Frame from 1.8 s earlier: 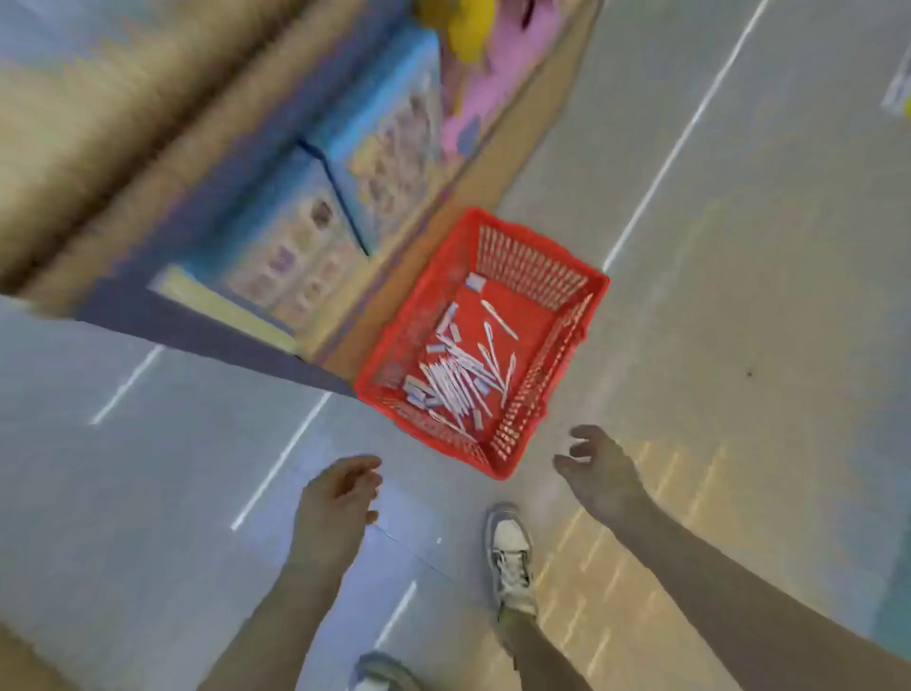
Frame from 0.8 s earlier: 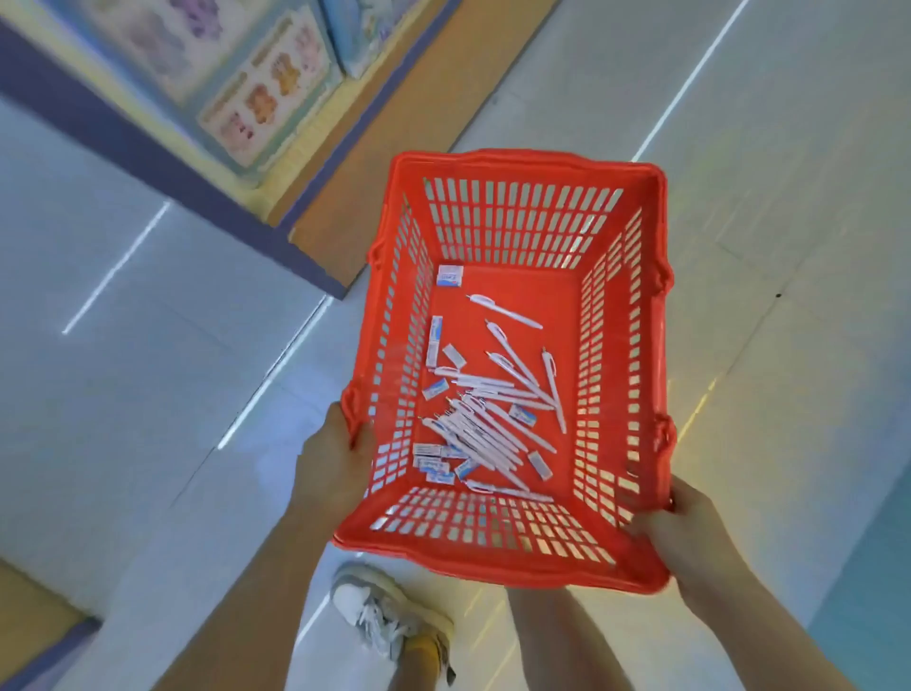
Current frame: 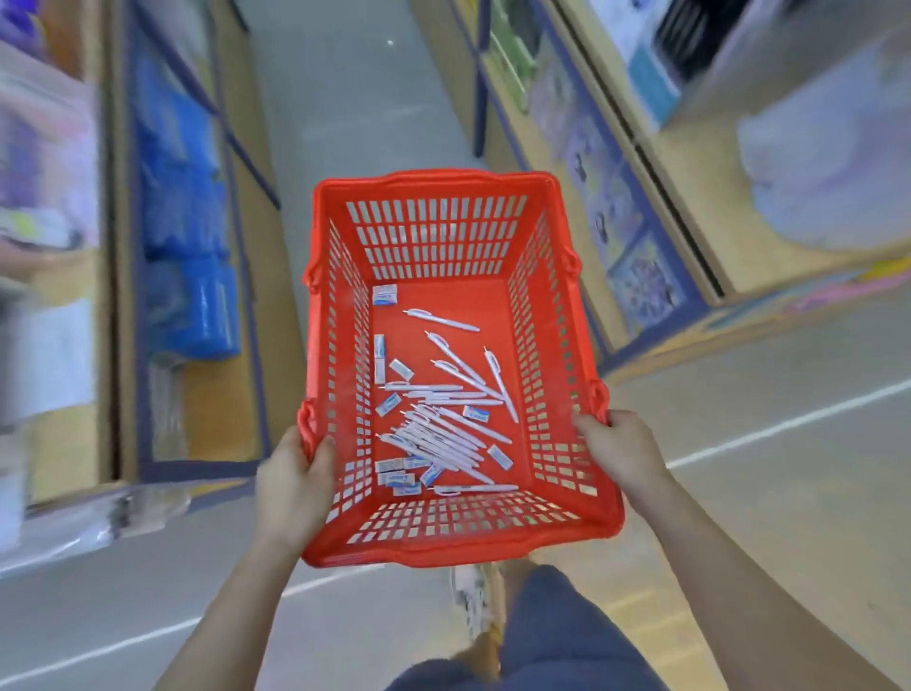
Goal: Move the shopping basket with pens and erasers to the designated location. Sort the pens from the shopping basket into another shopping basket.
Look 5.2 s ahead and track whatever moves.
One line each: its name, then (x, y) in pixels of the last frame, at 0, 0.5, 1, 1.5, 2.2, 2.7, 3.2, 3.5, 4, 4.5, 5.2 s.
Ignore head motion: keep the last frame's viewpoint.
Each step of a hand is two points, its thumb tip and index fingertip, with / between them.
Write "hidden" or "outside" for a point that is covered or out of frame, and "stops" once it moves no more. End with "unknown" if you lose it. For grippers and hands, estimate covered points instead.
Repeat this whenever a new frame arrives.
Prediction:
red shopping basket: (453, 368) (363, 71) outside outside outside outside outside outside outside outside outside
left hand: (327, 433)/(326, 440) (198, 63)/(215, 111) outside outside outside outside outside outside outside outside outside
right hand: (570, 411)/(570, 435) (459, 44)/(467, 68) outside outside outside outside outside outside outside outside outside

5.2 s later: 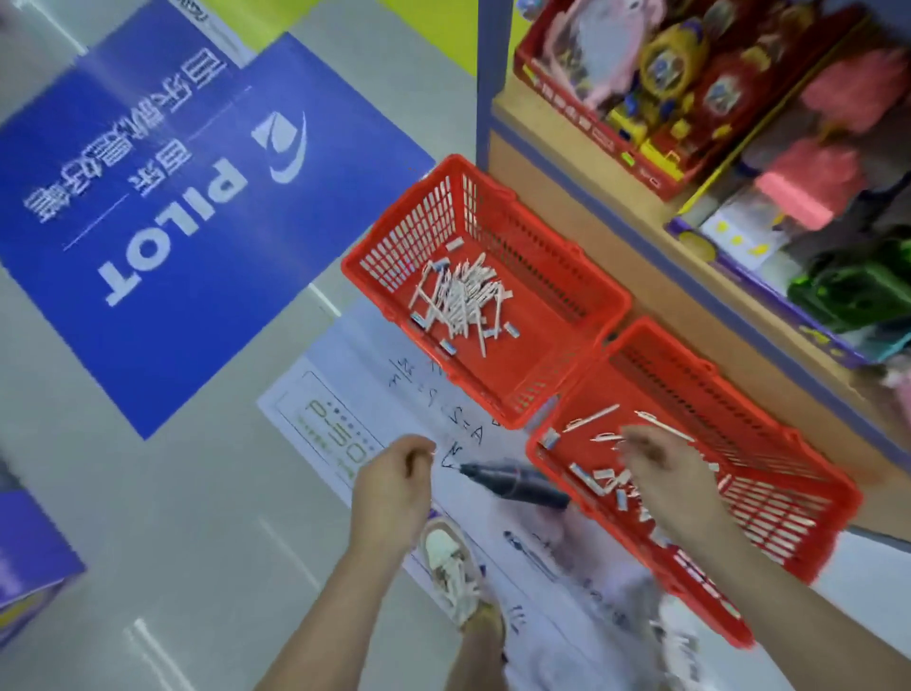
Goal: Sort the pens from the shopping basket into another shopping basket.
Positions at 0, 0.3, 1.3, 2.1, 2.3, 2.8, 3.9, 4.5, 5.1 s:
bunch of white pens: hidden hidden (469, 294) (512, 271) (585, 320) (634, 441) hidden hidden hidden
bunch of white pens: hidden hidden (501, 303) (554, 285) (638, 344) (651, 468) hidden hidden hidden
bunch of white pens: hidden hidden hidden hidden hidden hidden hidden (461, 312) (514, 269)
bunch of white pens: hidden hidden hidden hidden hidden hidden hidden (485, 318) (574, 299)
left hand: (414, 458)/(437, 448) (402, 333)/(416, 332) (465, 306)/(454, 302) (495, 291)/(490, 296) (563, 338)/(555, 339) (612, 440)/(608, 429) (470, 308)/(463, 295) (471, 311)/(466, 300) (529, 266)/(514, 273)
right hand: (623, 453)/(610, 440) (566, 350)/(559, 334) (490, 318)/(493, 319) (547, 273)/(544, 276) (627, 335)/(619, 330) (667, 476)/(674, 459) (481, 325)/(483, 326) (481, 312)/(476, 315) (570, 308)/(562, 310)

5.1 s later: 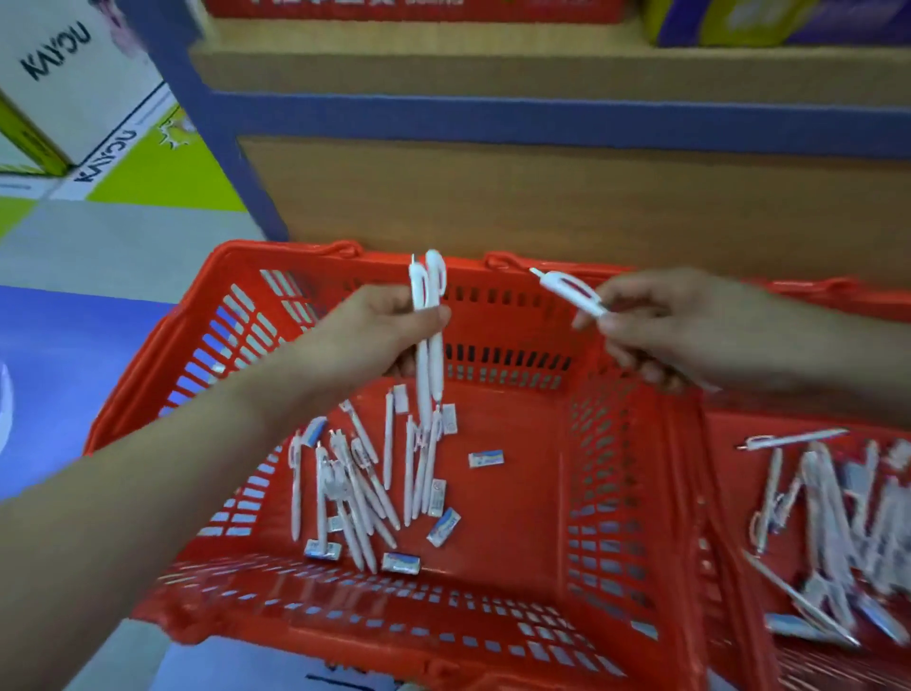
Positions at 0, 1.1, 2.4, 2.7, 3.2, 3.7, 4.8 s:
bunch of white pens: hidden hidden (370, 500) (371, 467) (364, 379) (903, 427) hidden
bunch of white pens: hidden hidden (429, 445) (438, 449) (449, 339) outside hidden
left hand: (451, 309)/(433, 335) (538, 351)/(576, 364) (376, 458)/(365, 451) (386, 454)/(372, 451) (355, 334)/(345, 346) (878, 399)/outside (316, 460)/(306, 482)
right hand: (587, 322)/(575, 335) (764, 386)/(733, 391) (429, 469)/(435, 462) (423, 472)/(442, 478) (448, 371)/(441, 379) outside (435, 435)/(436, 438)

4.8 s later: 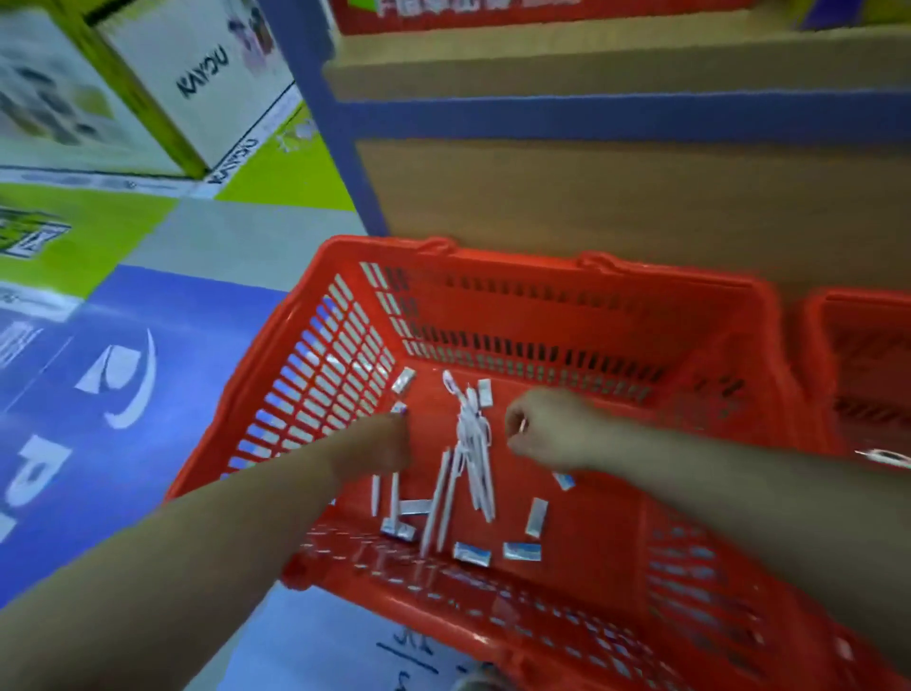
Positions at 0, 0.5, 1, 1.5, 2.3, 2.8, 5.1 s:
bunch of white pens: (441, 499) (438, 485) (420, 405) (910, 383) hidden hidden hidden
bunch of white pens: (477, 459) (474, 453) (520, 425) outside hidden hidden hidden
bunch of white pens: (384, 494) (384, 494) (384, 494) (384, 494) (384, 494) (384, 494) outside
bunch of white pens: hidden hidden (472, 449) (472, 449) (472, 449) (472, 449) outside
left hand: (397, 443)/(387, 462) (457, 469)/(441, 463) (451, 379)/(438, 405) outside (790, 372)/(824, 394) (384, 438)/(375, 442) outside
right hand: (513, 432)/(513, 435) (474, 488)/(496, 468) (509, 445)/(524, 450) outside outside (522, 457)/(517, 461) outside

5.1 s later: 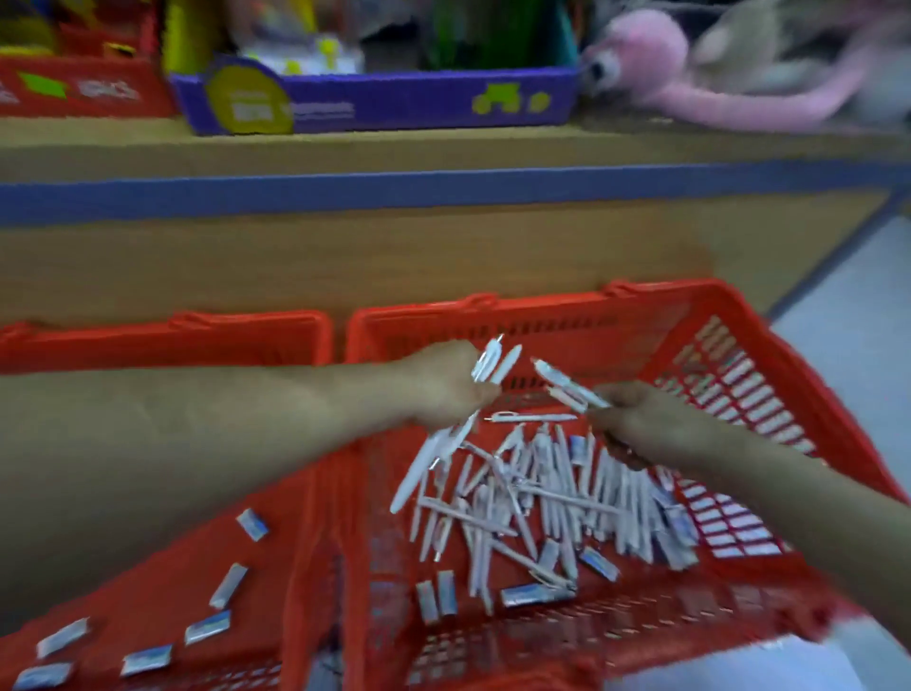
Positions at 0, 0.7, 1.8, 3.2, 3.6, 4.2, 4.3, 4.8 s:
handful of blue and white erasers: hidden hidden hidden (621, 501) (338, 356) hidden hidden hidden
handful of blue and white erasers: hidden hidden (652, 506) (642, 429) (432, 328) hidden hidden hidden
left hand: (497, 383)/(466, 400) (514, 503)/(537, 485) (607, 501)/(610, 491) (629, 511)/(610, 503) (349, 365)/(351, 356) (150, 442)/(179, 428) (204, 394)/(238, 388) (473, 480)/(471, 476)
right hand: (589, 415)/(595, 427) (611, 451)/(592, 427) (660, 514)/(662, 502) (630, 438)/(631, 421) (435, 331)/(429, 314) (289, 372)/(270, 375) (356, 349)/(331, 346) (590, 445)/(586, 412)

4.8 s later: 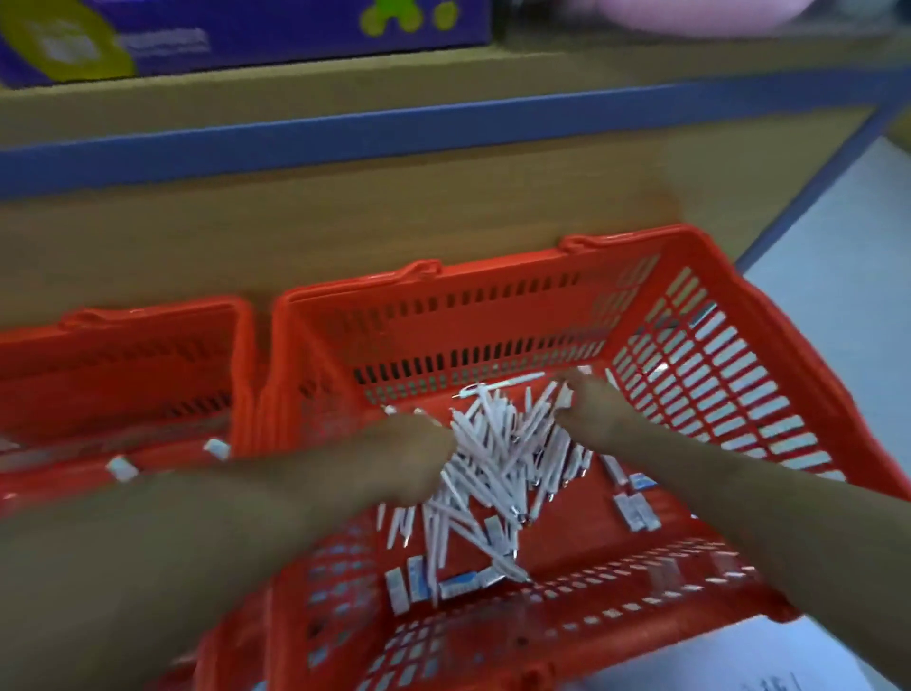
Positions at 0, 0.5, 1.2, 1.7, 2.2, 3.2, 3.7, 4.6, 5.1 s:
handful of blue and white erasers: hidden (582, 384) (613, 460) (581, 424) (533, 372) hidden hidden hidden hidden
pair of blue and white erasers: (407, 584) (407, 584) (407, 584) (407, 584) (407, 584) (407, 584) (407, 584) (451, 513) (454, 507)
pair of blue and white erasers: (471, 581) (471, 581) (471, 581) (471, 581) (471, 581) (471, 581) (471, 581) (480, 555) (515, 557)
left hand: (431, 464)/(432, 458) (455, 462)/(449, 416) (491, 510)/(514, 503) (472, 486)/(488, 480) (552, 382)/(536, 347) (101, 428)/(152, 414) (424, 533)/(425, 543) (443, 525)/(435, 476) (458, 515)/(440, 501)
right hand: (559, 413)/(555, 378) (567, 383)/(567, 384) (608, 464)/(622, 455) (609, 456)/(610, 424) (513, 367)/(519, 374) (281, 347)/(253, 333) (484, 544)/(475, 518) (476, 562)/(474, 539) (522, 562)/(495, 559)

